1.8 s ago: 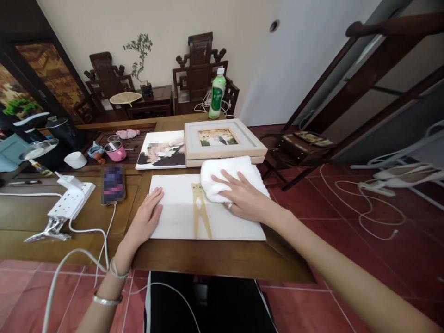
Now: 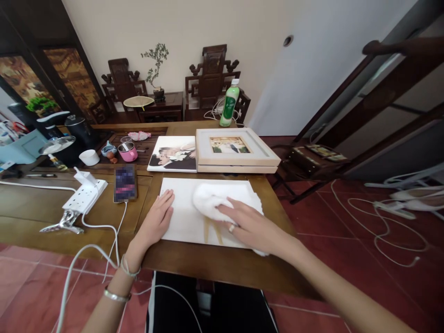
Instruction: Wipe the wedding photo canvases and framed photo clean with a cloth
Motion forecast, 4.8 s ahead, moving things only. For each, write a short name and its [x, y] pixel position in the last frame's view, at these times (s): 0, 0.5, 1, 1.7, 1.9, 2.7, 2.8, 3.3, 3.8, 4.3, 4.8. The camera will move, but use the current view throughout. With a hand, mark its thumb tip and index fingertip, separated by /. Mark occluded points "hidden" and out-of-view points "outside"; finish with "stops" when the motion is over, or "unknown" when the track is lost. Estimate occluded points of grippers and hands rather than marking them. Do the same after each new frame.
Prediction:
white folded cloth: [228, 207] [214, 205] [214, 212] [210, 229] [207, 232] [194, 227] [200, 241] [195, 185] [212, 184] [245, 186] [275, 254]
left hand: [173, 207]/[178, 194] [174, 208]/[178, 194] [173, 208]/[178, 194] [172, 208]/[176, 194] [173, 208]/[178, 194] [163, 202]/[166, 183] [166, 203]/[169, 185] [175, 206]/[182, 195] stops
right hand: [223, 221]/[210, 215] [207, 233]/[191, 226] [221, 230]/[202, 222] [205, 264]/[186, 259] [222, 267]/[195, 265] [187, 266]/[172, 260] [200, 279]/[179, 277] [187, 197]/[179, 196] [202, 186]/[197, 191] [243, 205]/[230, 199] [310, 301]/[265, 297]

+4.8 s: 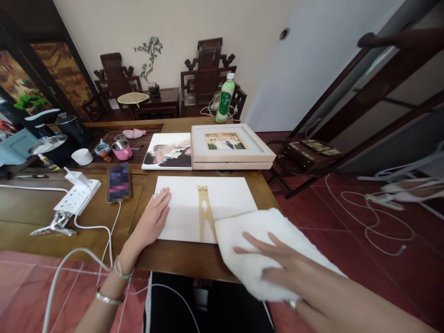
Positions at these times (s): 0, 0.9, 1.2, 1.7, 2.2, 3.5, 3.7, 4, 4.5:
white folded cloth: [269, 252] [251, 211] [275, 270] [224, 186] [232, 245] [207, 205] [201, 187] [205, 222] [206, 198]
right hand: [304, 298]/[260, 294] [261, 240]/[239, 238] [318, 321]/[271, 315] [222, 206]/[202, 199] [246, 284]/[216, 282] [216, 230]/[190, 224] [196, 209]/[181, 201] [198, 254]/[182, 250] [207, 225]/[189, 217]

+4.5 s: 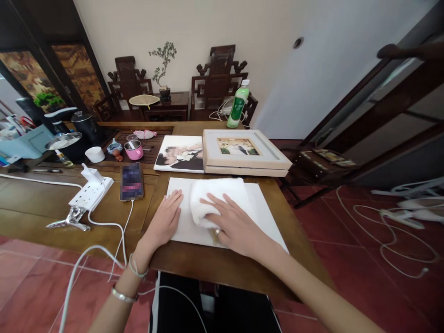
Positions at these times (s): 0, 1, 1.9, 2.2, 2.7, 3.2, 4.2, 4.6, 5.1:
white folded cloth: [221, 202] [213, 196] [263, 201] [282, 248] [256, 189] [286, 260] [282, 252] [265, 243] [249, 235]
right hand: [222, 228]/[202, 220] [222, 214]/[203, 215] [271, 228]/[249, 220] [318, 294]/[280, 290] [256, 210]/[239, 208] [322, 303]/[284, 297] [310, 298]/[280, 298] unknown

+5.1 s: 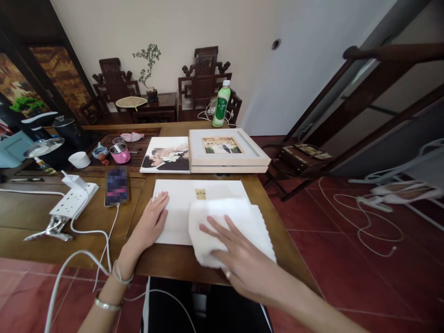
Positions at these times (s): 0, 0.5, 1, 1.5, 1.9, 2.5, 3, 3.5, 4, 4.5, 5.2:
white folded cloth: [230, 232] [211, 193] [213, 243] [202, 192] [188, 235] [192, 188] [201, 188] [259, 228] [237, 193] [245, 210] [231, 191]
left hand: [167, 210]/[172, 197] [166, 210]/[171, 197] [166, 211]/[173, 197] [167, 210]/[172, 196] [157, 202]/[163, 189] [168, 209]/[174, 198] stops
right hand: [234, 265]/[209, 259] [207, 211]/[189, 203] [215, 284]/[194, 277] [194, 214]/[180, 205] [187, 272]/[173, 269] [186, 202]/[172, 199] [195, 190]/[185, 194] [271, 260]/[247, 254] [251, 217]/[233, 215] [256, 236]/[235, 232] [228, 207]/[212, 201]

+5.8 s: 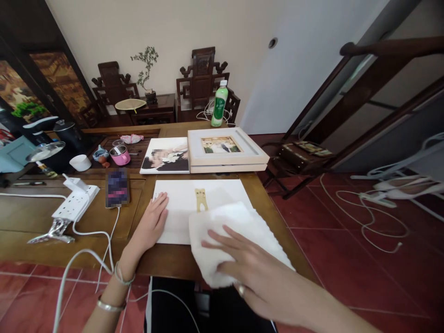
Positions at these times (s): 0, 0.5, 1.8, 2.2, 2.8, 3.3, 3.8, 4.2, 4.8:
white folded cloth: [234, 244] [210, 188] [191, 206] [202, 245] [174, 184] [231, 187] [249, 227] [239, 193] [248, 219]
left hand: [168, 210]/[172, 197] [166, 210]/[172, 197] [160, 205]/[165, 192] [163, 207]/[170, 196] [168, 211]/[177, 201] stops
right hand: [247, 282]/[218, 280] [206, 211]/[189, 202] [179, 234]/[168, 226] [217, 275]/[193, 281] [169, 197]/[158, 198] [225, 191]/[213, 193] [264, 247]/[241, 240] [242, 215]/[232, 217] [261, 247]/[246, 252]

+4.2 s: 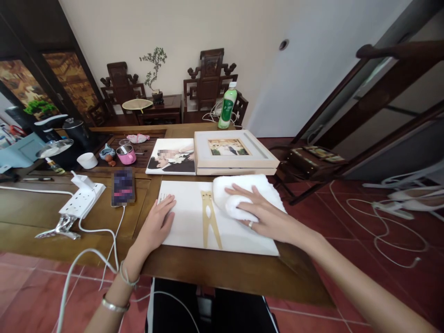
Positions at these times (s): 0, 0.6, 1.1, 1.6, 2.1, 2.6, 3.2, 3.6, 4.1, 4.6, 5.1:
white folded cloth: [248, 197] [258, 225] [263, 223] [248, 203] [262, 245] [225, 194] [234, 249] [217, 189] [221, 253] [211, 196] [212, 245]
right hand: [251, 220]/[240, 222] [271, 255]/[255, 258] [262, 247]/[246, 242] [252, 229]/[237, 230] [278, 275]/[255, 267] [216, 210]/[201, 204] [241, 267]/[216, 254] [209, 207]/[193, 198] [223, 297]/[198, 286] [201, 208]/[188, 201] [207, 287]/[186, 275]

